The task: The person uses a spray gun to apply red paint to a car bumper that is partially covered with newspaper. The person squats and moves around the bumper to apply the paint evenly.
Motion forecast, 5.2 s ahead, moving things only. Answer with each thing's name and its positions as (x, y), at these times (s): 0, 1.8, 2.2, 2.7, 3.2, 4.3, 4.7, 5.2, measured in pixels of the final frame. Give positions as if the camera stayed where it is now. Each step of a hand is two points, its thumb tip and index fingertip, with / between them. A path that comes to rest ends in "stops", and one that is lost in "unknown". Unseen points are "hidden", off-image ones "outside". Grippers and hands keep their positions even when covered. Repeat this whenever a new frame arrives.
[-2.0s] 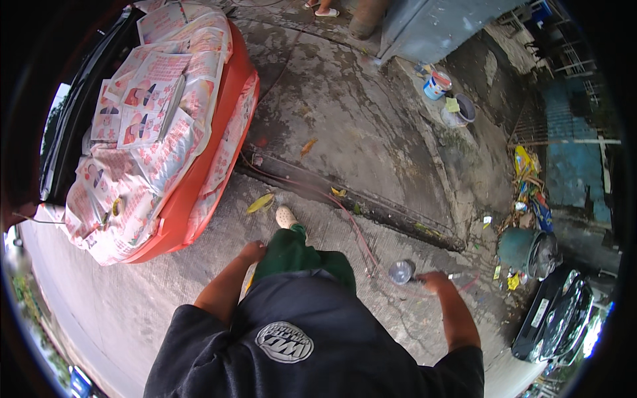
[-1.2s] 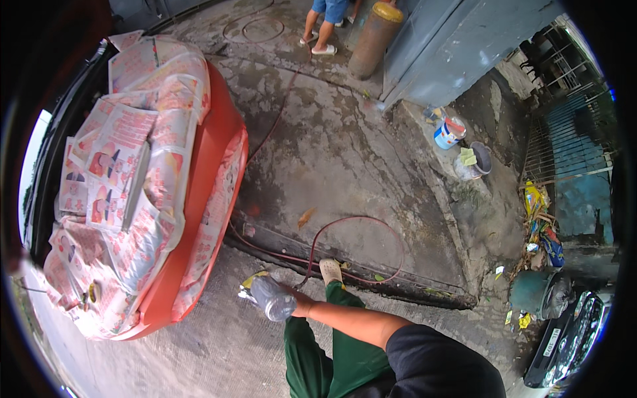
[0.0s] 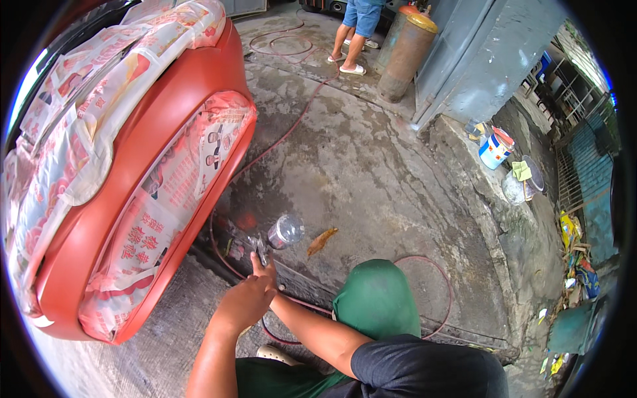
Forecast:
metal spray gun with paint cup: (269, 242) (261, 225) (224, 147) (232, 150) (210, 164) (256, 118) (250, 128) (273, 97)
round metal paint cup lid: (291, 228) (288, 201) (260, 97) (264, 106) (227, 115) (297, 82) (288, 89) (305, 74)
red air hose: (289, 298) (291, 333) (301, 295) (290, 302) (276, 293) (294, 259) (294, 265) (299, 240)
left hand: (271, 294)/(266, 287) (264, 285)/(266, 281) (259, 235)/(263, 233) (259, 236)/(264, 240) (250, 239)/(259, 238) (269, 295)/(258, 282) (270, 293)/(258, 282) (271, 290)/(260, 276)
right hand: (250, 252)/(257, 248) (250, 241)/(246, 249) (218, 177)/(222, 202) (222, 180)/(221, 196) (194, 205)/(200, 203) (243, 144)/(245, 146) (243, 150)/(239, 157) (256, 117)/(257, 123)

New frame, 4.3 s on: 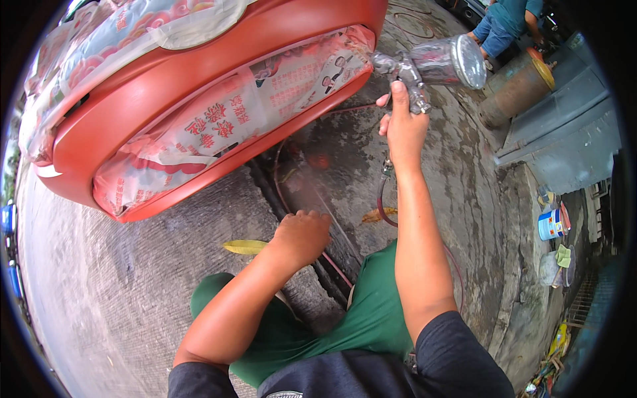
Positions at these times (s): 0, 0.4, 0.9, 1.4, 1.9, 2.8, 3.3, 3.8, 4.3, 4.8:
metal spray gun with paint cup: (418, 68) (409, 72) (428, 61) (404, 63) (413, 64) (427, 21) (440, 1) (454, 5) outside outside
round metal paint cup lid: (471, 62) (462, 63) (466, 59) (429, 50) (437, 51) outside outside outside outside hidden
red air hose: (384, 217) (382, 223) (385, 203) (327, 271) (409, 193) (435, 215) (455, 206) (448, 204) (452, 208) (463, 202)
left hand: (326, 241)/(320, 223) (328, 240)/(321, 224) (331, 237)/(326, 218) (335, 236)/(330, 218) (334, 236)/(328, 218) (348, 238)/(342, 222) (343, 237)/(337, 222) (332, 235)/(326, 220) stops
right hand: (397, 82)/(390, 86) (396, 88)/(381, 93) (406, 69)/(400, 75) (382, 83)/(398, 81) (386, 81)/(400, 87) (415, 37)/(412, 49) (428, 16)/(428, 29) (434, 5)/(434, 19) (441, 2)/(436, 15) outside/(425, 2)

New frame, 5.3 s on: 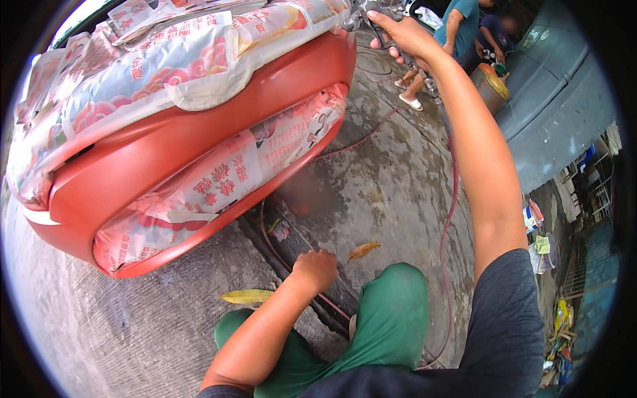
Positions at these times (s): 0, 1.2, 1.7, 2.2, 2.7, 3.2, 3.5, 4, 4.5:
metal spray gun with paint cup: (373, 12) (402, 63) (364, 62) (345, 117) (398, 131) (265, 205) (230, 216) (117, 274) (208, 268)
round metal paint cup lid: hidden (435, 14) (400, 14) (391, 50) (445, 107) (327, 159) (284, 188) (99, 250) (206, 239)
red air hose: (449, 214) (428, 243) (418, 246) (398, 271) (383, 276) (284, 323) (271, 326) (201, 281) (240, 312)
left hand: (336, 274)/(327, 262) (353, 276)/(346, 265) (354, 275)/(348, 264) (353, 272)/(351, 265) (397, 319)/(391, 305) (438, 334)/(436, 325) (447, 339)/(445, 331) (442, 321)/(435, 311) (456, 309)/(453, 300)
right hand: (370, 17)/(392, 41) (402, 78)/(394, 94) (355, 84)/(353, 100) (348, 147)/(337, 150) (379, 147)/(372, 152) (259, 255)/(261, 231) (220, 257)/(225, 235) (130, 300)/(125, 278) (211, 295)/(211, 277)

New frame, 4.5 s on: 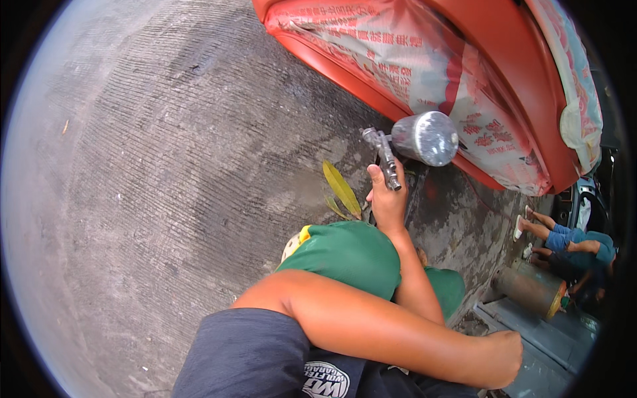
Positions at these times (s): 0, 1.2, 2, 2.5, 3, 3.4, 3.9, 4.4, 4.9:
metal spray gun with paint cup: (398, 149) (494, 240) (539, 283) (530, 278) (458, 249) (448, 240) (455, 234) (440, 245) (480, 233)
round metal paint cup lid: (436, 138) (517, 255) (550, 305) (545, 295) (499, 234) (492, 231) (503, 233) (479, 234) (494, 236)
red air hose: (366, 207) (406, 178) (434, 308) (448, 315) (406, 287) (406, 280) (410, 285) (410, 284) (473, 306)
left hand: (490, 375)/(492, 369) (486, 298)/(484, 293) (501, 286)/(497, 289) (504, 275)/(512, 261) (486, 246)/(504, 238) (477, 241)/(497, 233) (494, 240)/(508, 228) (464, 249)/(487, 236) (473, 343)/(484, 319)
right hand: (370, 166)/(380, 153) (481, 228)/(474, 228) (540, 275)/(531, 270) (520, 270)/(514, 266) (448, 251)/(453, 235) (437, 245)/(447, 225) (443, 249)/(450, 229) (436, 269)/(436, 245) (468, 242)/(465, 235)

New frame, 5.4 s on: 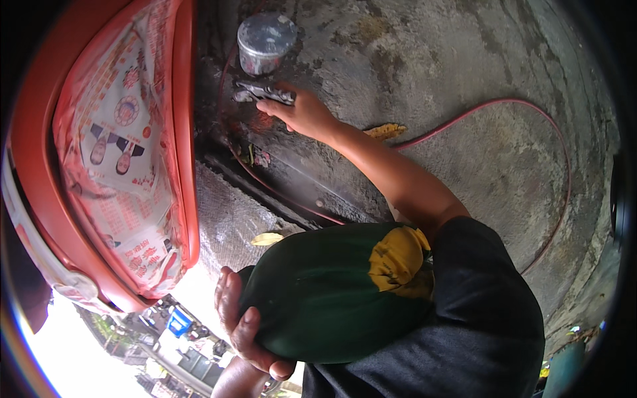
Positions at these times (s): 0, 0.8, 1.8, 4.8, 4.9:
metal spray gun with paint cup: (261, 75) (238, 116) (247, 8) (234, 194) (235, 201)
round metal paint cup lid: (267, 34) (234, 79) outside (234, 181) (235, 190)
red air hose: (508, 100) (505, 99) (511, 90) (297, 238) (297, 240)
left hand: (277, 378)/(242, 305) (275, 371)/(244, 296) (271, 365)/(244, 286) (274, 346)/(232, 312) (272, 349)/(230, 314)
right hand: (259, 106)/(268, 97) (249, 144)/(252, 135) (244, 35)/(248, 33) (254, 204)/(246, 195) (255, 207)/(247, 202)

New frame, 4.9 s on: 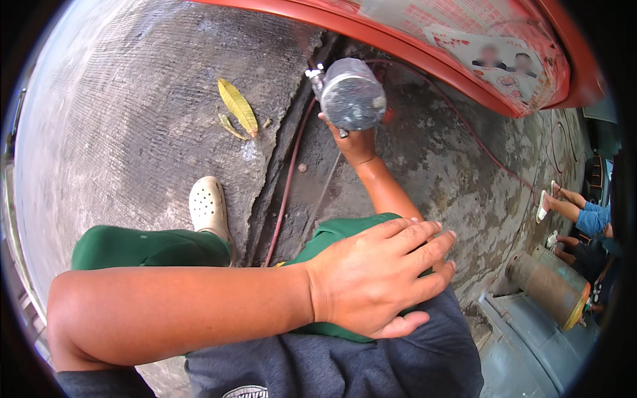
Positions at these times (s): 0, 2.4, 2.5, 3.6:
metal spray gun with paint cup: (334, 94) (291, 38) (312, 45) (214, 19)
round metal paint cup lid: (354, 101) (343, 22) (371, 31) outside
red air hose: (291, 174) (293, 193) (307, 206) (201, 145)
right hand: (328, 121)/(333, 109) (246, 71)/(269, 65) (273, 72)/(295, 75) (189, 52)/(207, 48)

